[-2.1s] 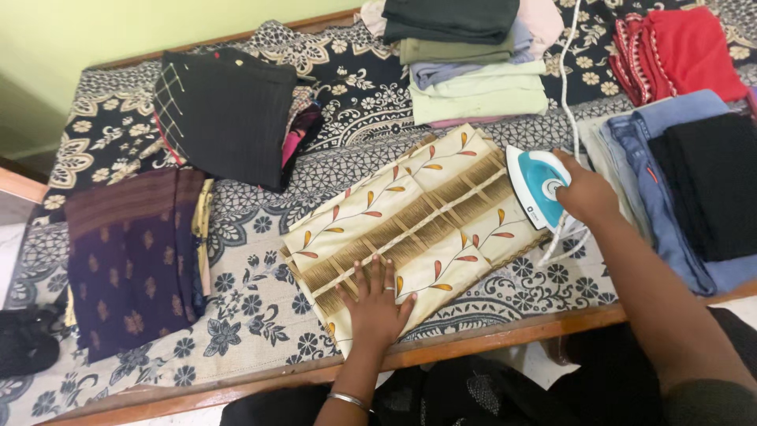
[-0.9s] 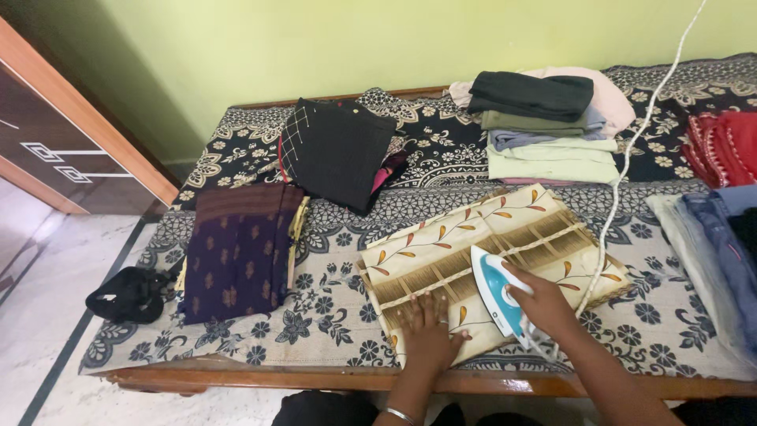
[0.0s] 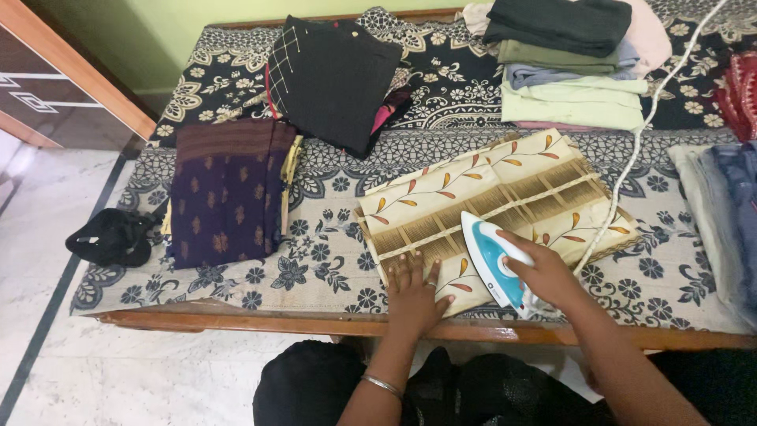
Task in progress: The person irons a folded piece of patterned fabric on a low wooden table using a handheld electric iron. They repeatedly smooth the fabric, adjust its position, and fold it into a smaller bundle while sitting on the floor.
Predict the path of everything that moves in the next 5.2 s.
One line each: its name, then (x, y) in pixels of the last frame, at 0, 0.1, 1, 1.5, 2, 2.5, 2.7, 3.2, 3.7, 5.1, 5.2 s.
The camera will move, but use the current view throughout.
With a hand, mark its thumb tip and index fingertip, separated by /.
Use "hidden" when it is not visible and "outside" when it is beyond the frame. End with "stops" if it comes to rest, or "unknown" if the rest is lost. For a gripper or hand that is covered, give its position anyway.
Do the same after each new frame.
white and teal electric iron: (498, 263) (502, 269) (508, 255) (505, 261) (511, 256) (512, 255) (512, 255) (511, 256) (508, 256) (450, 283) (444, 279)
left hand: (453, 296)/(436, 259) (453, 299)/(436, 260) (447, 311)/(434, 276) (450, 230)/(450, 225) (456, 232)/(455, 228) (451, 227)/(452, 226) (455, 233)/(452, 227) (452, 233)/(450, 230) (445, 225)/(443, 227) (392, 303)/(399, 251) (390, 282)/(398, 253)
right hand: (502, 260)/(497, 230) (509, 270)/(504, 239) (515, 254)/(515, 225) (511, 259)/(512, 230) (516, 261)/(517, 233) (516, 261)/(516, 232) (517, 262)/(517, 234) (514, 264)/(513, 237) (512, 265)/(513, 236) (485, 280)/(448, 269) (478, 277)/(444, 261)

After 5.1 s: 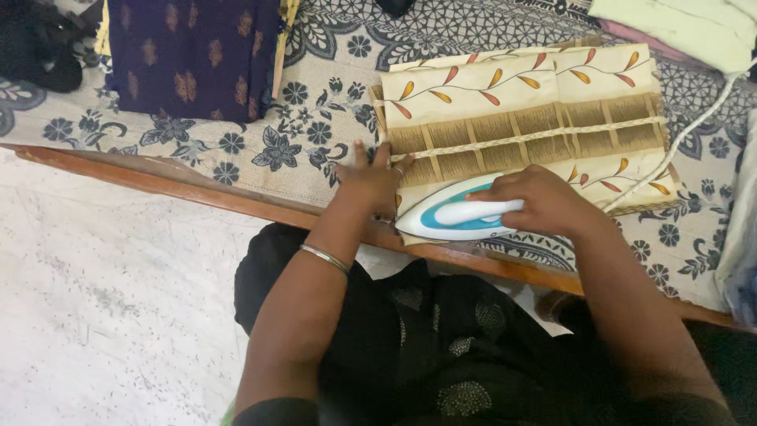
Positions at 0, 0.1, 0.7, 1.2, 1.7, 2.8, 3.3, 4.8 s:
white and teal electric iron: (464, 212) (458, 205) (506, 181) (489, 157) (470, 193) (430, 178) (432, 193) (445, 177)
left hand: (388, 215)/(411, 158) (391, 190)/(408, 159) (400, 116)/(389, 107) (392, 92)/(388, 77) (403, 216)/(402, 138) (394, 208)/(386, 145) (387, 201)/(387, 144) (401, 165)/(401, 150)
right hand: (506, 219)/(468, 195) (499, 214)/(466, 185) (528, 190)/(532, 153) (504, 180)/(519, 132) (485, 204)/(495, 160) (439, 190)/(450, 141) (439, 210)/(455, 162) (453, 186)/(465, 141)

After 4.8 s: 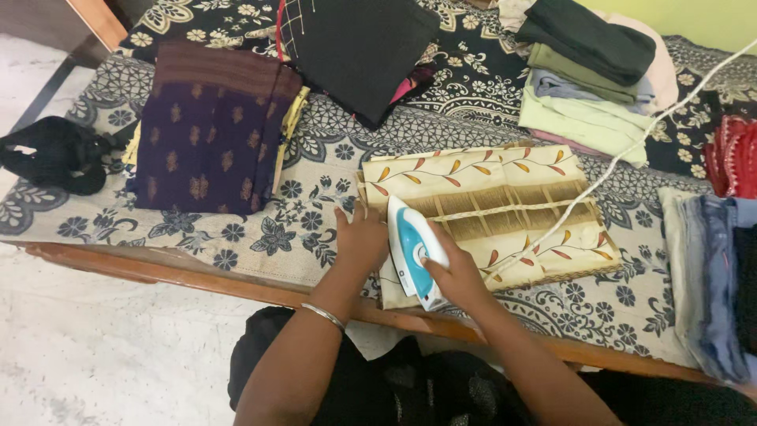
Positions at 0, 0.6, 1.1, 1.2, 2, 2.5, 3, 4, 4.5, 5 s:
white and teal electric iron: (416, 253) (455, 211) (499, 212) (509, 206) (612, 277) (659, 303) (651, 304) stops
cream and brown leaf-patterned fabric: (487, 221) (487, 221) (487, 221) (487, 221) (487, 221) (487, 221) (487, 221) (487, 221) (496, 254) (534, 262)
left hand: (377, 245)/(376, 232) (378, 258)/(375, 223) (381, 262)/(376, 229) (382, 261)/(376, 229) (376, 269)/(371, 229) (386, 260)/(368, 222) (410, 333)/(425, 281) (357, 294)/(372, 239) (384, 255)/(389, 247) (500, 191)/(508, 183)
right hand: (424, 261)/(430, 221) (466, 212)/(473, 175) (517, 218)/(524, 184) (528, 209)/(536, 175) (634, 281)/(657, 258) (685, 312)/(736, 294) (573, 315)/(586, 288) (398, 313)/(395, 296) (466, 346)/(461, 332) (628, 311)/(628, 299)

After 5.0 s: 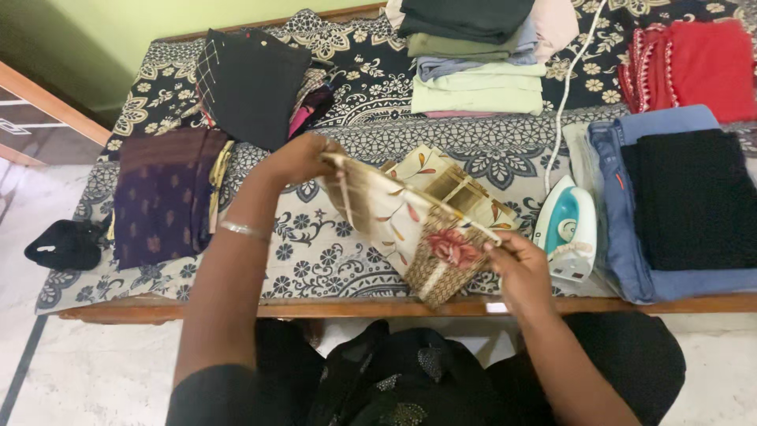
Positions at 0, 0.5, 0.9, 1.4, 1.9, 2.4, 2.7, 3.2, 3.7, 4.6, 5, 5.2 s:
white and teal electric iron: (565, 230) (565, 230) (565, 230) (563, 221) (427, 262) (365, 206) (378, 227) (459, 242) (505, 228) (553, 220) stops
cream and brown leaf-patterned fabric: (420, 222) (437, 236) (427, 237) (418, 219) (418, 219) (418, 219) (418, 219) (418, 219) (418, 219) (418, 219) (411, 211) (401, 220)
left hand: (335, 172)/(344, 162) (427, 163)/(432, 152) (423, 171)/(418, 145) (435, 321)/(433, 287) (417, 330)/(423, 298) (426, 334)/(428, 302) (420, 335)/(425, 300) (424, 333)/(432, 300) (432, 324)/(433, 299) (421, 311)/(435, 307) (399, 276)/(410, 269) (373, 279)/(387, 270)
right hand: (486, 245)/(484, 234) (517, 238)/(508, 217) (541, 228)/(560, 202) (564, 229)/(586, 190) (449, 271)/(437, 233) (374, 208)/(365, 176) (390, 226)/(385, 193) (476, 240)/(470, 202) (517, 236)/(521, 198) (473, 272)/(472, 249) (474, 279)/(459, 232) (471, 262)/(460, 237)

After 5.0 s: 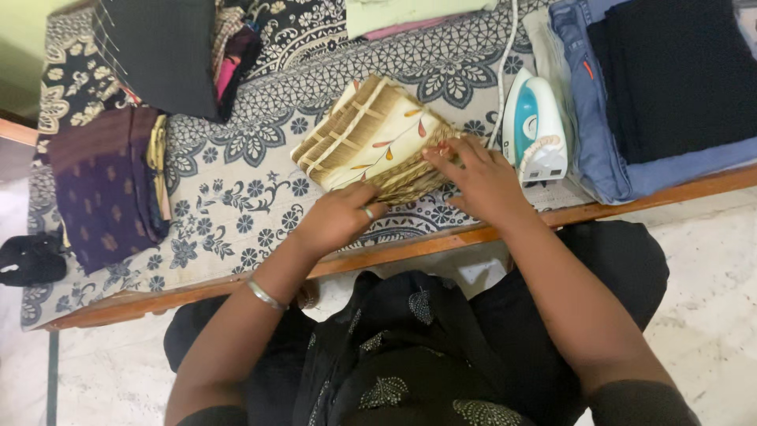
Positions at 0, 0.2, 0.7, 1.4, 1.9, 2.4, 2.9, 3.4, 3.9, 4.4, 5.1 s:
cream and brown leaf-patterned fabric: (378, 142) (369, 155) (382, 184) (331, 184) (374, 177) (381, 177) (377, 158) (373, 168) (364, 164) (364, 164) (346, 157)
left hand: (371, 218)/(381, 209) (342, 227)/(354, 215) (446, 225)/(413, 184) (264, 204)/(263, 173) (245, 202)/(238, 181) (276, 153)/(280, 150) (342, 203)/(343, 160) (344, 121)/(355, 114) (343, 154)/(346, 121) (317, 210)/(304, 192) (311, 209)/(305, 195)
right hand: (455, 205)/(430, 156) (450, 187)/(434, 162) (434, 202)/(413, 171) (423, 182)/(451, 92) (456, 153)/(462, 106) (437, 121)/(446, 86) (445, 128)/(452, 93) (462, 208)/(452, 176) (413, 161)/(406, 147) (419, 173)/(419, 173) (431, 181)/(425, 173)

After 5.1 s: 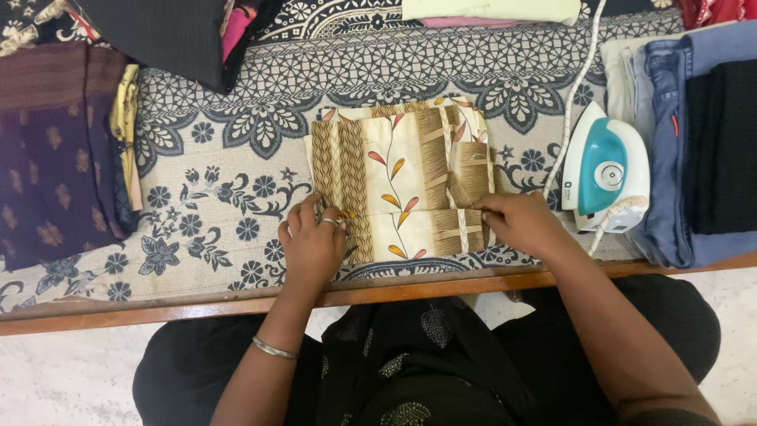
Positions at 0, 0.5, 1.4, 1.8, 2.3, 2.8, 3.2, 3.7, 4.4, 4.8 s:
white and teal electric iron: (606, 168) (606, 168) (606, 168) (606, 168) (606, 168) (594, 172) (477, 236) (487, 243) (584, 228) (613, 230)
cream and brown leaf-patterned fabric: (402, 181) (405, 188) (417, 210) (412, 209) (408, 203) stops
left hand: (342, 230)/(334, 212) (343, 224)/(333, 196) (329, 174)/(327, 159) (336, 169)/(327, 144) (330, 158)/(309, 136) (382, 267)/(371, 236) (391, 261)/(372, 228) (391, 260)/(370, 224) (478, 245)/(480, 229) (481, 254)/(480, 246)
right hand: (486, 216)/(477, 205) (492, 185)/(492, 168) (448, 148)/(446, 133) (449, 141)/(448, 112) (487, 150)/(483, 121) (600, 177)/(630, 151) (499, 269)/(510, 221) (506, 256)/(523, 216) (592, 233)/(621, 200) (584, 260)/(586, 251)

